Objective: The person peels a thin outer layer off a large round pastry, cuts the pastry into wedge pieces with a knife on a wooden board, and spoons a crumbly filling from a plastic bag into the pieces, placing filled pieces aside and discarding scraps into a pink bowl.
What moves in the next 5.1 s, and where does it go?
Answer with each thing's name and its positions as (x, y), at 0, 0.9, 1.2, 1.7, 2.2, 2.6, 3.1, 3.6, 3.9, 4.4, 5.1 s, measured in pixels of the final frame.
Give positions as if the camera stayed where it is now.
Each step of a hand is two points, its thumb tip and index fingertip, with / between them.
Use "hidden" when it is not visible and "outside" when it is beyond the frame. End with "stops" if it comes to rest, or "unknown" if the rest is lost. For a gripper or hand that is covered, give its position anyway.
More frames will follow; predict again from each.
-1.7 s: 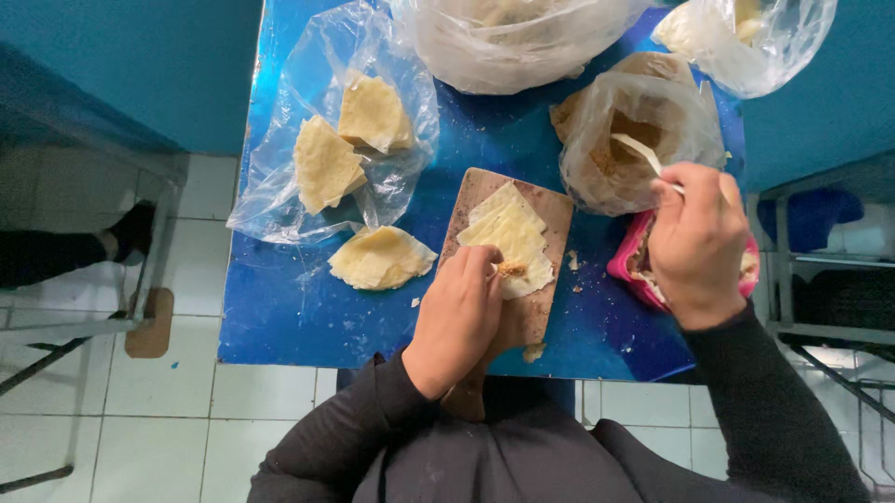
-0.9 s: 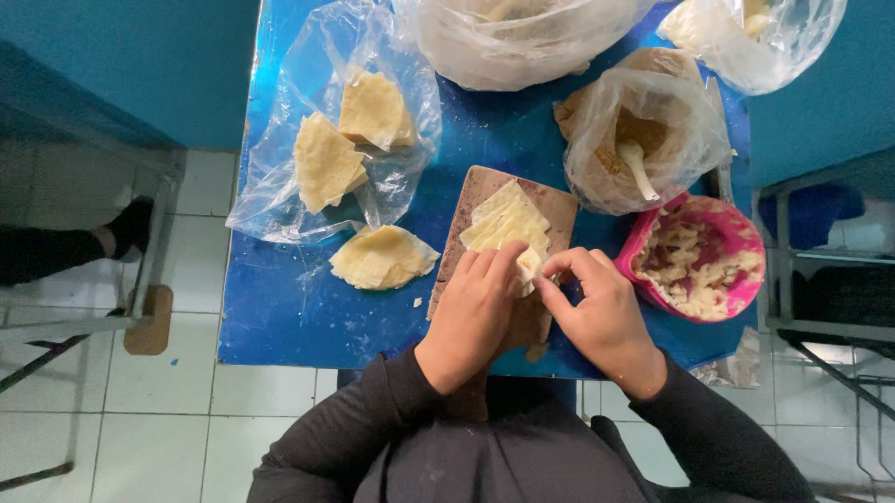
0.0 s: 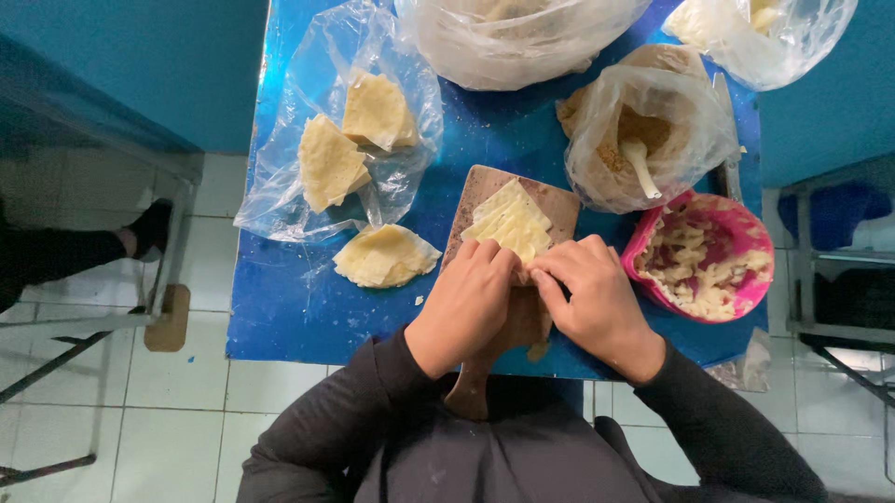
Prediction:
small white plastic spoon: (639, 166) (639, 166) (639, 166) (639, 166) (639, 166) (639, 166) (639, 166) (634, 162) (640, 128) (662, 144) (544, 235)
thin triangular pastry wrapper: (516, 253) (517, 246) (517, 244) (515, 241) (514, 230) (508, 215) (506, 234) hidden hidden hidden hidden
left hand: (506, 284)/(512, 272) (496, 266)/(504, 257) (492, 270)/(508, 260) (492, 270)/(505, 251) (491, 256)/(510, 231) (491, 241)/(495, 211) (516, 239)/(522, 201) (527, 25)/outside (500, 213)/(502, 187) (480, 258)/(472, 247) (488, 255)/(480, 234)
right hand: (534, 280)/(533, 268) (530, 265)/(528, 257) (532, 263)/(529, 254) (531, 254)/(526, 247) (539, 262)/(521, 238) (534, 233)/(519, 205) (619, 236)/(609, 222) (641, 200)/(633, 176) (648, 140)/(652, 134) (712, 132)/(700, 137) (583, 247)/(576, 234)

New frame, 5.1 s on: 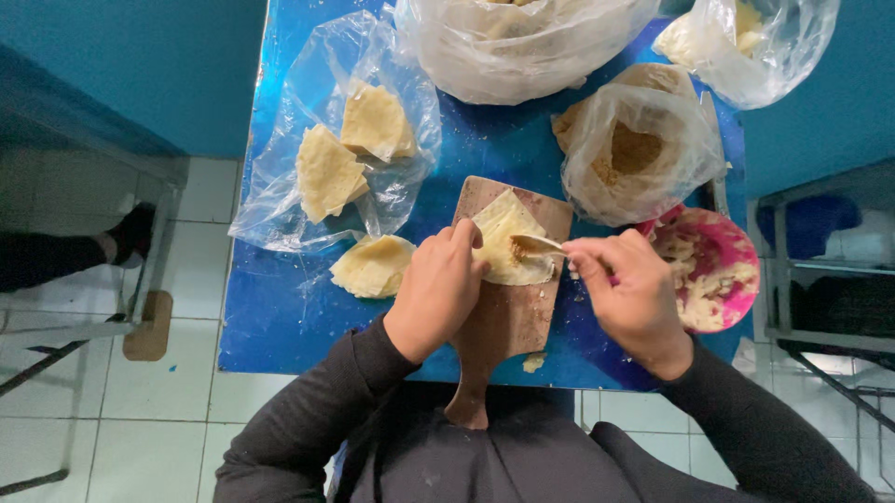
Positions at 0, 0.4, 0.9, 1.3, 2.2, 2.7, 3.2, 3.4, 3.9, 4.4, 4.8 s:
small white plastic spoon: (538, 246) (595, 214) (624, 177) stops
thin triangular pastry wrapper: (515, 253) (513, 253) (522, 246) (520, 246) (514, 240) (511, 235) (510, 236) (511, 235) (508, 232) (504, 222) (500, 203)
left hand: (482, 264)/(475, 243) (489, 262)/(494, 242) (511, 255)/(511, 240) (513, 268)/(524, 242) (513, 272)/(511, 266) (501, 273)/(508, 263) (495, 267)/(504, 262) (494, 274)/(503, 266) (483, 273)/(500, 254) (485, 257)/(498, 241) (479, 224)/(494, 184)
right hand: (577, 258)/(570, 245) (623, 253)/(611, 238) (550, 261)/(560, 249) (551, 271)/(559, 262) (534, 263)/(539, 260) (533, 272)/(524, 253) (530, 268)/(528, 258) (528, 273)/(521, 259) (528, 260)/(521, 249) (533, 258)/(516, 235) (539, 229)/(527, 201)

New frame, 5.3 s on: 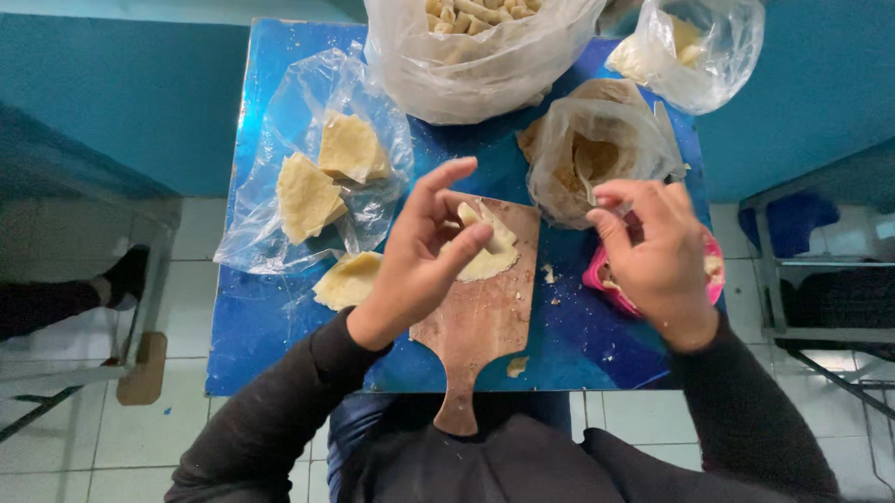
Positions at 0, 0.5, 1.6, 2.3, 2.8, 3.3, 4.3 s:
small white plastic spoon: (585, 182) (598, 159) (587, 203) (524, 238) (539, 235) (610, 172) (620, 177)
left hand: (490, 230)/(474, 160) outside (462, 262)/(452, 253) (466, 262)/(463, 240) (480, 255)/(478, 235) (474, 256)/(470, 233) (488, 262)/(483, 229)
right hand: (583, 225)/(590, 198) (605, 162)/(599, 151) (639, 198)/(627, 198) (572, 243)/(561, 234) (588, 226)/(576, 224) (639, 176)/(641, 164) (524, 259)/(513, 231)

